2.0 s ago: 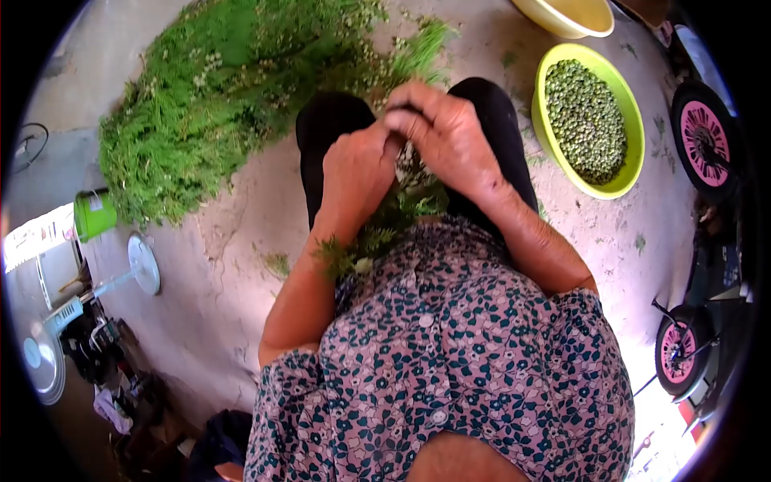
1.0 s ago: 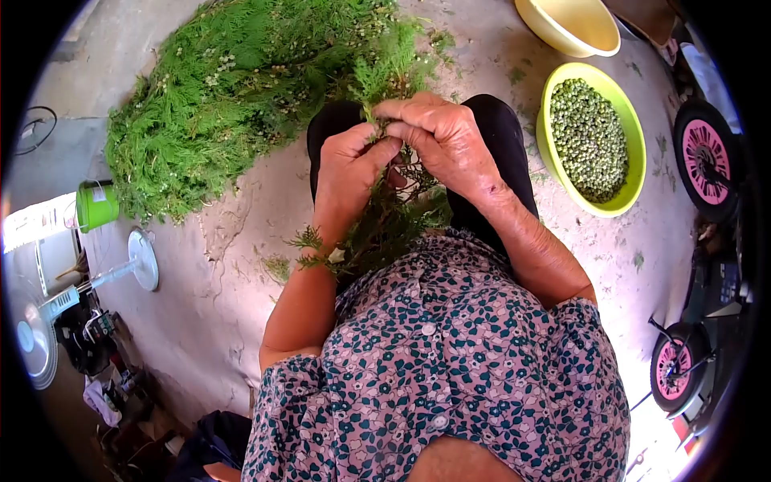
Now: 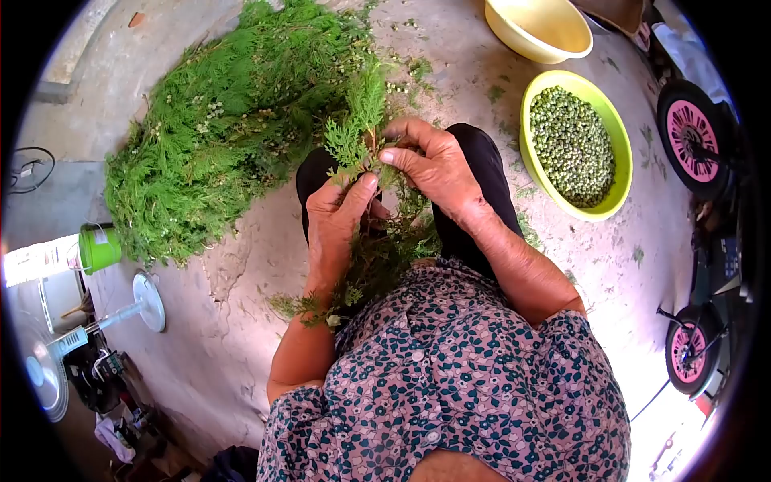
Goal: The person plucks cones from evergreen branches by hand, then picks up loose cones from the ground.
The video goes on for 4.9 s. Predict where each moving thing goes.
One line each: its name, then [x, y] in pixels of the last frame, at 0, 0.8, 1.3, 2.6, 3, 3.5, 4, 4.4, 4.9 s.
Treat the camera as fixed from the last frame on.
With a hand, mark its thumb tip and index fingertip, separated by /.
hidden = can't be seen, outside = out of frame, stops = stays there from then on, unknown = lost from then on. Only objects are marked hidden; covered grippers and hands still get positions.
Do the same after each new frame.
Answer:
evergreen branch with cones: [376, 205] [396, 201] [397, 214] [323, 163] [332, 136] [353, 128] [340, 115] [333, 99] [350, 105]
left hand: [369, 179]/[377, 181] [364, 181]/[379, 197] [376, 182]/[388, 195] [238, 123]/[263, 119] [249, 100]/[273, 95] [270, 88]/[282, 89] [259, 91]/[266, 94] [270, 86]/[279, 85] [277, 84]/[284, 85]
right hand: [386, 153]/[385, 139] [393, 154]/[382, 151] [395, 164]/[378, 166] [621, 157]/[637, 145] [572, 120]/[567, 108] [310, 243]/[287, 237] [318, 277]/[325, 266] [364, 270]/[365, 255] [589, 136]/[597, 123]

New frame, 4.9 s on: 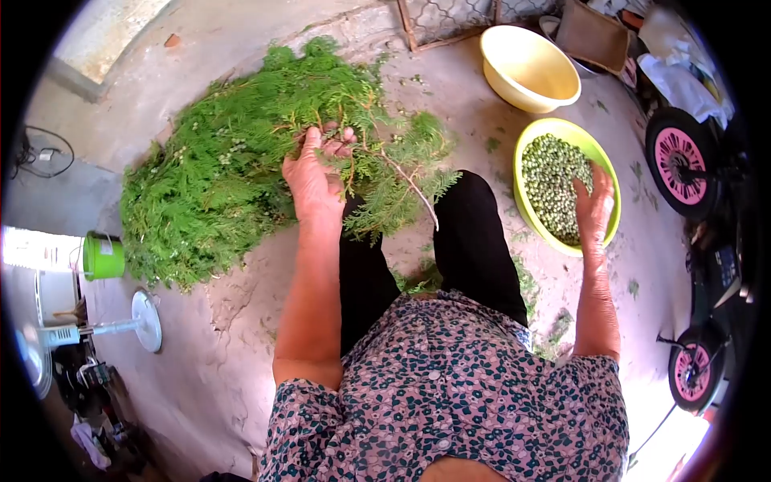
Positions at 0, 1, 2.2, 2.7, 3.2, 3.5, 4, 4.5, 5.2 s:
evergreen branch with cones: [373, 151] [443, 172] hidden hidden hidden hidden hidden hidden hidden
small evergreen branch with cones: hidden hidden hidden hidden hidden [327, 151] [343, 143] [307, 98] [317, 84]
left hand: [314, 126]/[319, 128] [293, 151]/[303, 150] [234, 202]/[243, 197] [267, 164]/[274, 165] [407, 159]/[401, 155] [374, 135]/[371, 131] [358, 118]/[360, 116] [313, 87]/[328, 91] [305, 82]/[309, 80]
right hand: [573, 174]/[580, 162] [504, 215]/[506, 212] [526, 178]/[526, 167] [451, 206]/[447, 195] [362, 194]/[357, 177] [332, 183]/[330, 169] [366, 114]/[365, 112] [336, 91]/[331, 86] [367, 70]/[364, 62]

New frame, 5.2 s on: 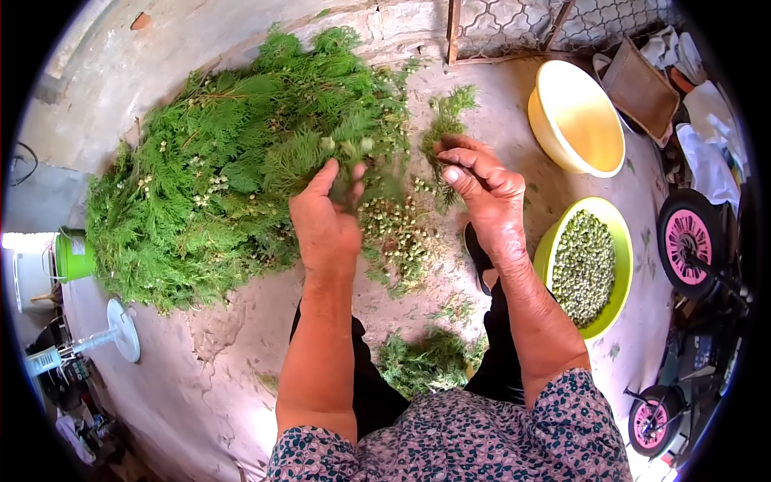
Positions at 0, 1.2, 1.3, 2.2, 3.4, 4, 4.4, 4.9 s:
small evergreen branch with cones: [343, 159] [388, 144] [374, 159] [403, 185] [411, 189] [383, 176] [389, 179] [397, 184]
left hand: [326, 161]/[331, 152] [382, 164]/[398, 147] [385, 171]/[391, 151] [426, 179]/[421, 161] [427, 191]/[418, 176] [405, 175]/[398, 161] [423, 187]/[410, 170] [425, 187]/[422, 172]
right hand: [440, 177]/[439, 160] [430, 222]/[410, 206] [412, 245]/[396, 236] [443, 178]/[448, 149] [496, 136]/[488, 137] [423, 185]/[425, 172] [487, 137]/[475, 136] [444, 175]/[439, 160]

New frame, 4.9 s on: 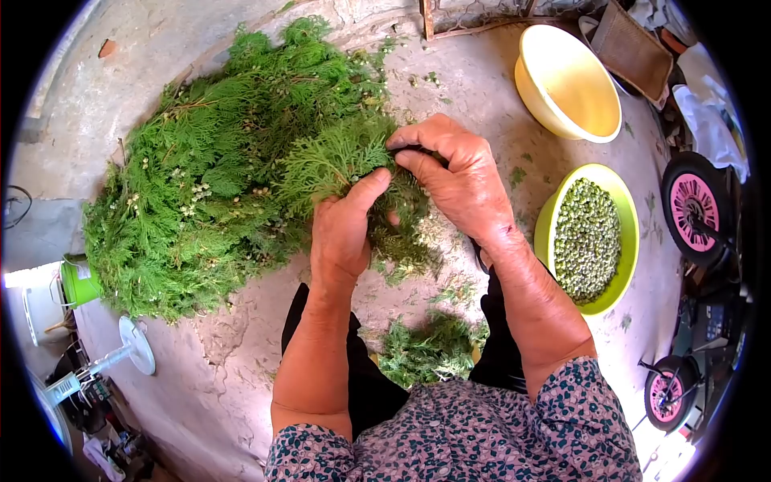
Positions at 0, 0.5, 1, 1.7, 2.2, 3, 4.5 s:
small evergreen branch with cones: [354, 175] [361, 178] [357, 177] [380, 174] [393, 172] [393, 184] [358, 177]
handful of green cones: [429, 150] [422, 162] [415, 175] hidden hidden hidden [457, 133]
left hand: [384, 174]/[383, 157] [388, 179]/[390, 167] [378, 176]/[379, 168] [402, 190]/[392, 171] [399, 195]/[394, 180] [391, 198]/[390, 179] [366, 175]/[366, 153]
right hand: [404, 159]/[396, 143] [391, 172]/[391, 155] [411, 147]/[396, 151] [406, 180]/[386, 156] [440, 128]/[424, 118] [401, 178]/[395, 158] [463, 104]/[447, 109]

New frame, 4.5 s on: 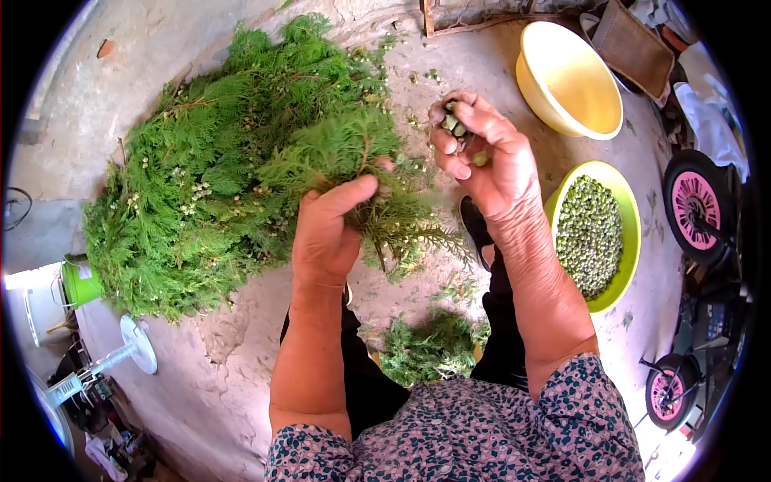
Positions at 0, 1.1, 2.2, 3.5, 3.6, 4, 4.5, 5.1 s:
small evergreen branch with cones: [359, 175] [340, 192] [362, 301] [456, 424] [458, 423] [465, 403] [465, 368] [483, 361]
handful of green cones: [459, 130] [440, 179] hidden hidden hidden hidden hidden hidden
left hand: [367, 173]/[367, 151] [271, 157]/[305, 183] [276, 275]/[295, 303] [457, 421]/[461, 395] [464, 419]/[465, 396] [470, 392]/[470, 377] [462, 364]/[472, 349] [460, 375]/[457, 353]
right hand: [466, 101]/[449, 106] [425, 139]/[417, 157] [643, 227]/[645, 217] [491, 409]/[493, 405] [489, 405]/[493, 403] [584, 330]/[587, 324] [527, 409]/[534, 404] [494, 383]/[493, 365]

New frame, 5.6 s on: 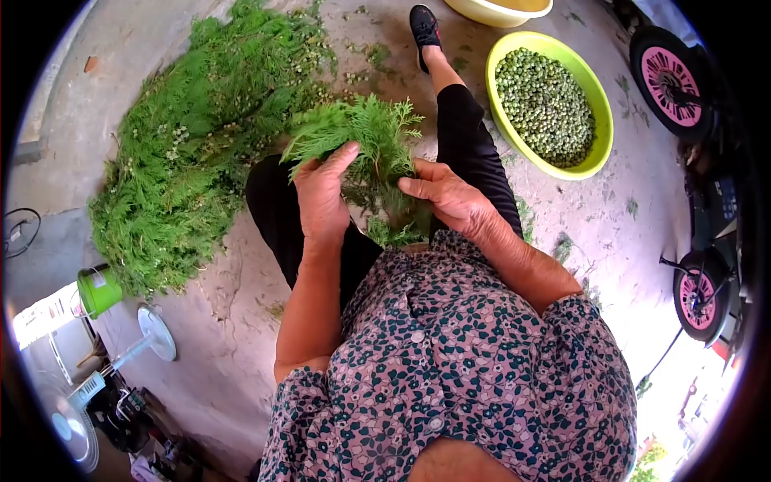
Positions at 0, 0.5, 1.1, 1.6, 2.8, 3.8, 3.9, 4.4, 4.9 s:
small evergreen branch with cones: [367, 147] [399, 140] [570, 229] hidden hidden hidden hidden hidden hidden
left hand: [351, 146]/[341, 132] [353, 143]/[353, 138] [271, 144]/[275, 139] [230, 112]/[234, 109] [221, 115]/[226, 109] stops
right hand: [399, 182]/[386, 170] [416, 147]/[406, 140] [580, 236]/[583, 231] [507, 135]/[504, 127] [375, 164]/[370, 154] [394, 162]/[392, 157] [387, 149]/[387, 143] [387, 160]/[387, 154] [370, 154]/[369, 149]

